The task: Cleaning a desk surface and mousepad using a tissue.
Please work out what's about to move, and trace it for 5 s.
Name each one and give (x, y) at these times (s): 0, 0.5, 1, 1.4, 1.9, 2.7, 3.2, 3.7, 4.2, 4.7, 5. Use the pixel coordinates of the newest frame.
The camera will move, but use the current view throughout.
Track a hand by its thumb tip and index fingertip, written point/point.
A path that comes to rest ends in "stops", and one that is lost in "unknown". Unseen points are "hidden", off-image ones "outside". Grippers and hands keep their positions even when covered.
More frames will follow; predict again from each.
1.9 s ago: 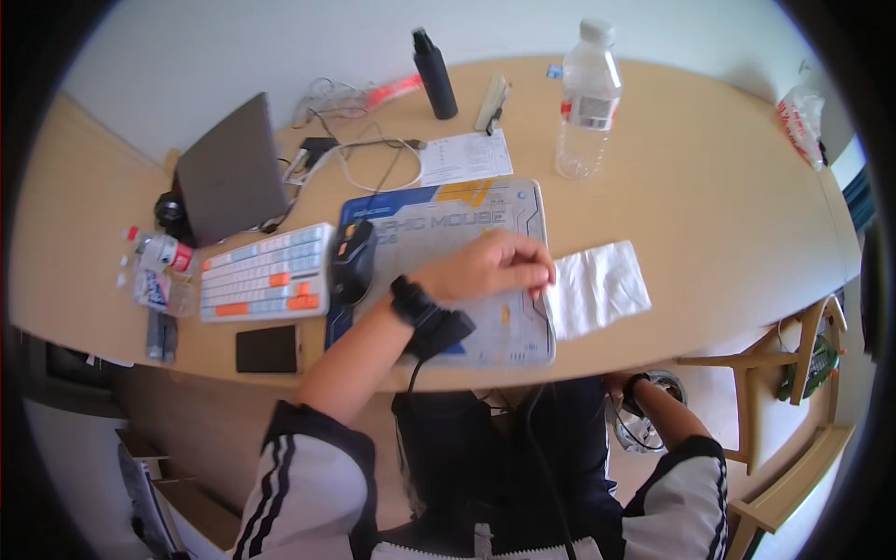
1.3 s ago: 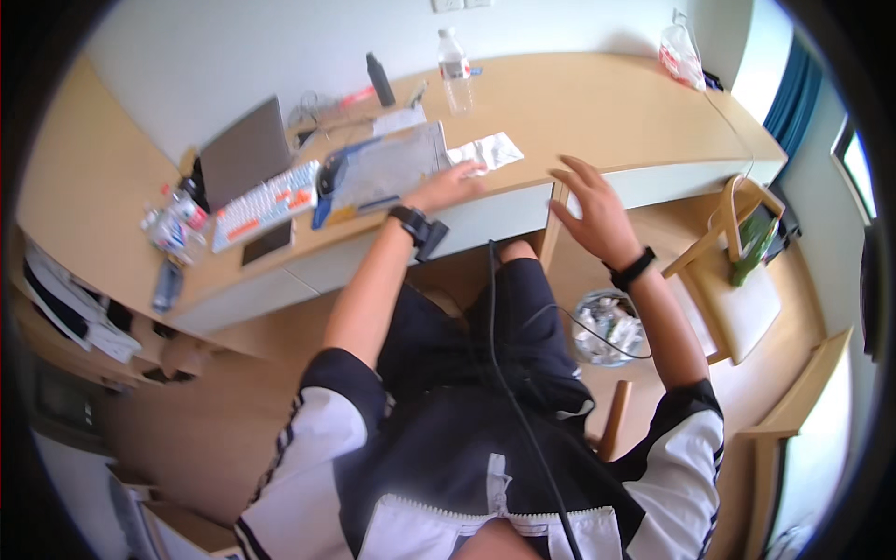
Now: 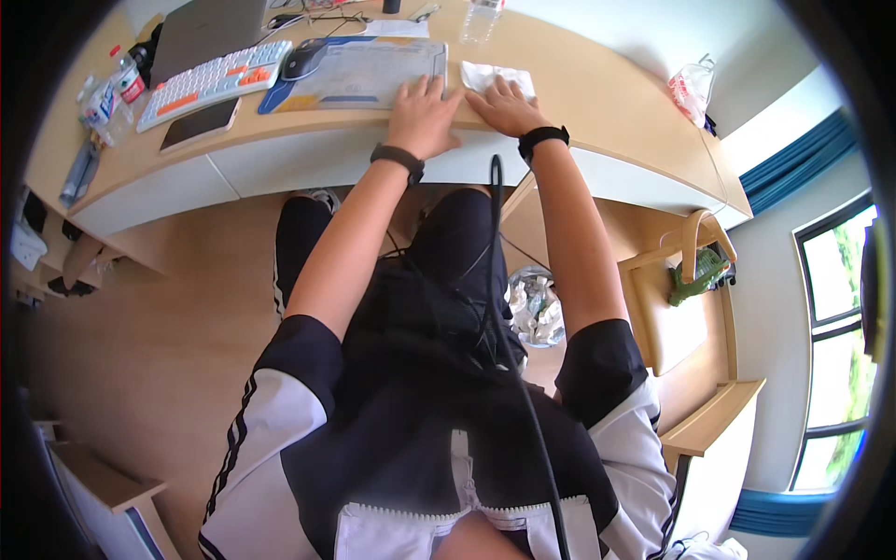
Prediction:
white tissue: (497, 80) (480, 78) (472, 76) (513, 78) (468, 83) (492, 79) (525, 76) (526, 77) (527, 77) hidden hidden
left hand: (455, 142)/(456, 94) (455, 131)/(454, 86) (448, 126)/(445, 84) (442, 113)/(430, 70) (417, 119)/(400, 74) (408, 99)/(407, 76) (412, 104)/(400, 73) (375, 218)/(377, 217) (366, 237)/(371, 227) (379, 164)/(376, 165) (364, 215)/(377, 201)
right hand: (467, 106)/(481, 83) (464, 98)/(464, 85) (456, 102)/(463, 86) (494, 102)/(491, 86) (480, 105)/(472, 87) (506, 103)/(493, 86) (525, 99)/(530, 78) (529, 101)/(528, 81) (531, 97)/(532, 75) (534, 104)/(526, 89) (535, 102)/(525, 88)

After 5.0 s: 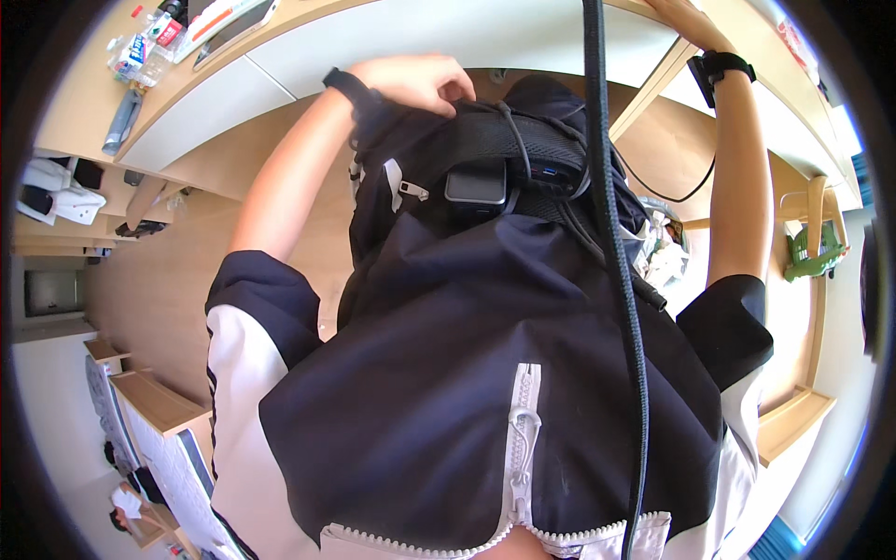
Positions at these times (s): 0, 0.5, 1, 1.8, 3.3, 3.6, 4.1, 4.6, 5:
white tissue: hidden hidden outside outside outside (687, 7) (683, 6) outside outside
left hand: (451, 112)/(468, 97) (464, 60)/(468, 62) (535, 48)/(529, 32) outside outside outside outside outside outside
right hand: (652, 6)/outside (656, 11)/outside outside outside (558, 1)/outside outside outside outside outside

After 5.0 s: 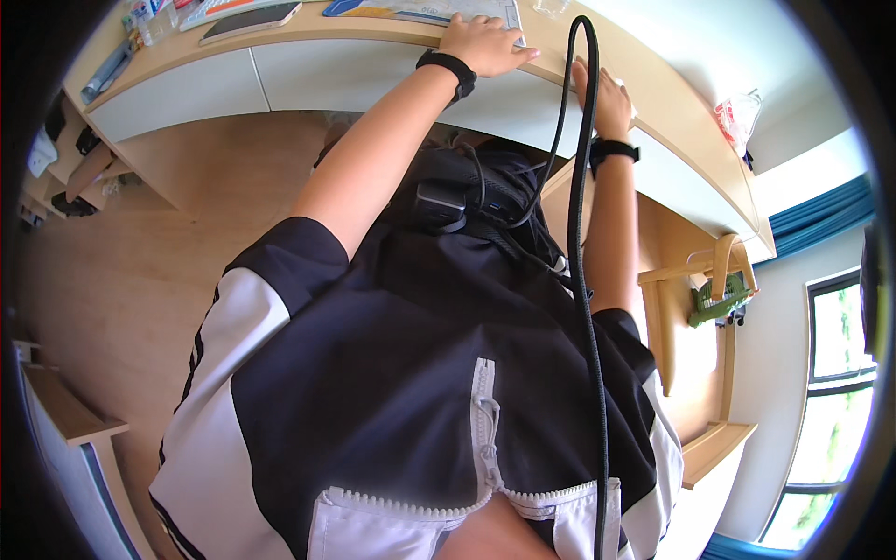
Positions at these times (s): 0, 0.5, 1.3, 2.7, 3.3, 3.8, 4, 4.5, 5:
white tissue: (622, 87) (592, 109) (570, 112) (583, 116) (592, 120) (616, 136) (591, 111) (589, 113) (616, 132)
left hand: (539, 57)/(518, 38) (538, 56)/(519, 42) (504, 93)/(518, 50) (501, 98)/(513, 49) (499, 97)/(520, 51) (499, 99)/(521, 53) (493, 95)/(514, 49) stops
right hand: (579, 72)/(583, 62) (542, 105)/(585, 88) (523, 122)/(574, 92) (556, 120)/(565, 111) (512, 125)/(556, 101) (529, 122)/(592, 114) (497, 112)/(560, 91) (506, 120)/(565, 95) (543, 134)/(597, 116)

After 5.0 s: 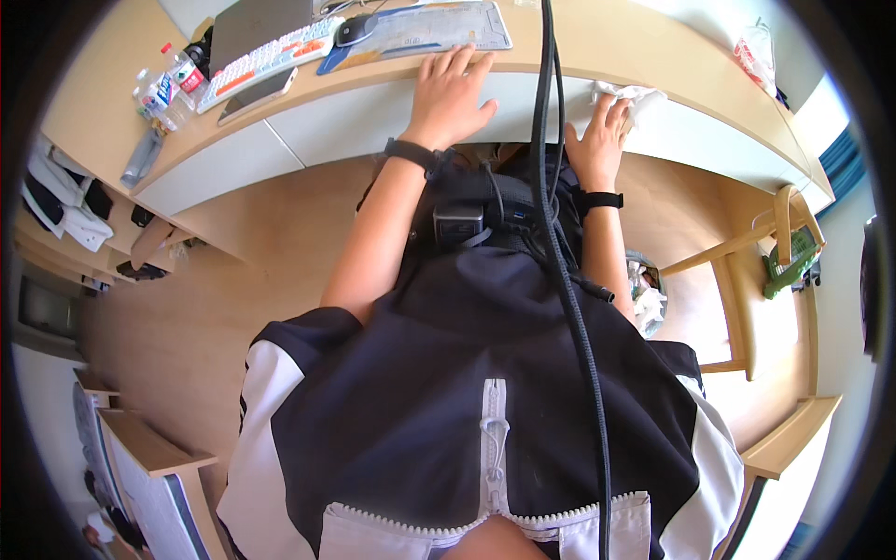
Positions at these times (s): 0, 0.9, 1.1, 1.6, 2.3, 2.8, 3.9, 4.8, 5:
white tissue: (630, 99) (624, 100) (613, 85) (615, 87) (631, 105) (636, 102) (610, 82) (609, 83) (632, 98)
right hand: (561, 124)/(605, 89) (552, 120)/(604, 96) (542, 118)/(590, 84) (537, 119)/(580, 82) (552, 116)/(605, 90) (554, 115)/(604, 85) (533, 121)/(575, 84) (530, 123)/(567, 79) (556, 120)/(602, 85)

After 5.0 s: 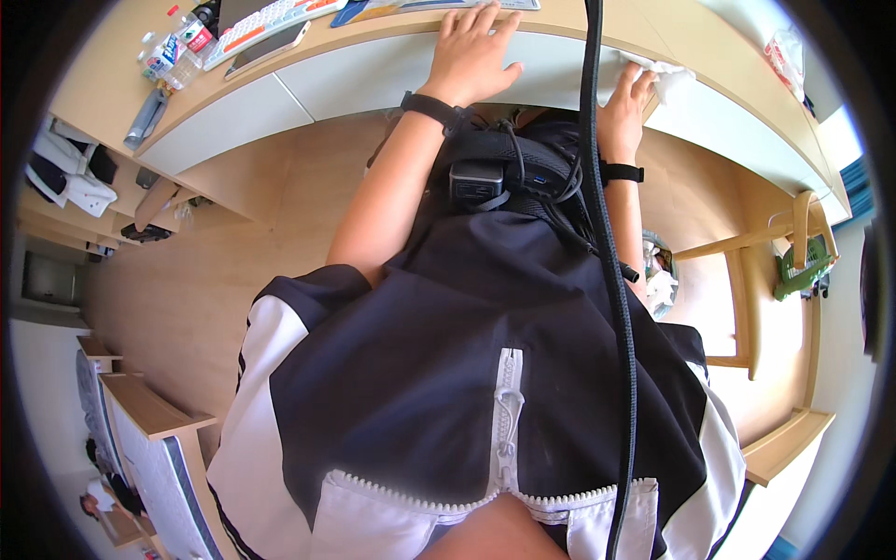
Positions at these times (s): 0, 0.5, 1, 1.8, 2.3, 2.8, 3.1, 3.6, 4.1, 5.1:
white tissue: (659, 76) (659, 74) (650, 76) (636, 65) (636, 61) (637, 62) (658, 77) (643, 65) (645, 65) (653, 72)
right hand: (578, 89)/(628, 58) (575, 88)/(628, 59) (572, 89)/(627, 62) (550, 88)/(594, 49) (555, 89)/(598, 50) (556, 91)/(592, 49) (577, 88)/(625, 56) (557, 94)/(596, 52) (563, 87)/(611, 57) (569, 90)/(618, 58)

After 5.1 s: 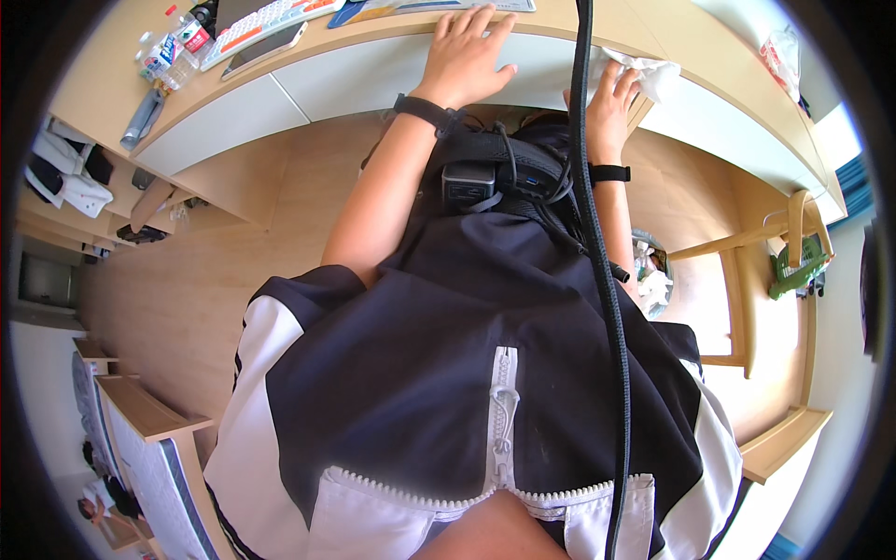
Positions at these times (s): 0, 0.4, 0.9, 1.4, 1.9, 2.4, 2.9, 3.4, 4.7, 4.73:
right hand: (565, 91)/(614, 60) (556, 91)/(605, 57) (561, 95)/(606, 58) (554, 93)/(594, 54) (553, 91)/(596, 53) (552, 93)/(593, 53) (559, 90)/(605, 56) stops

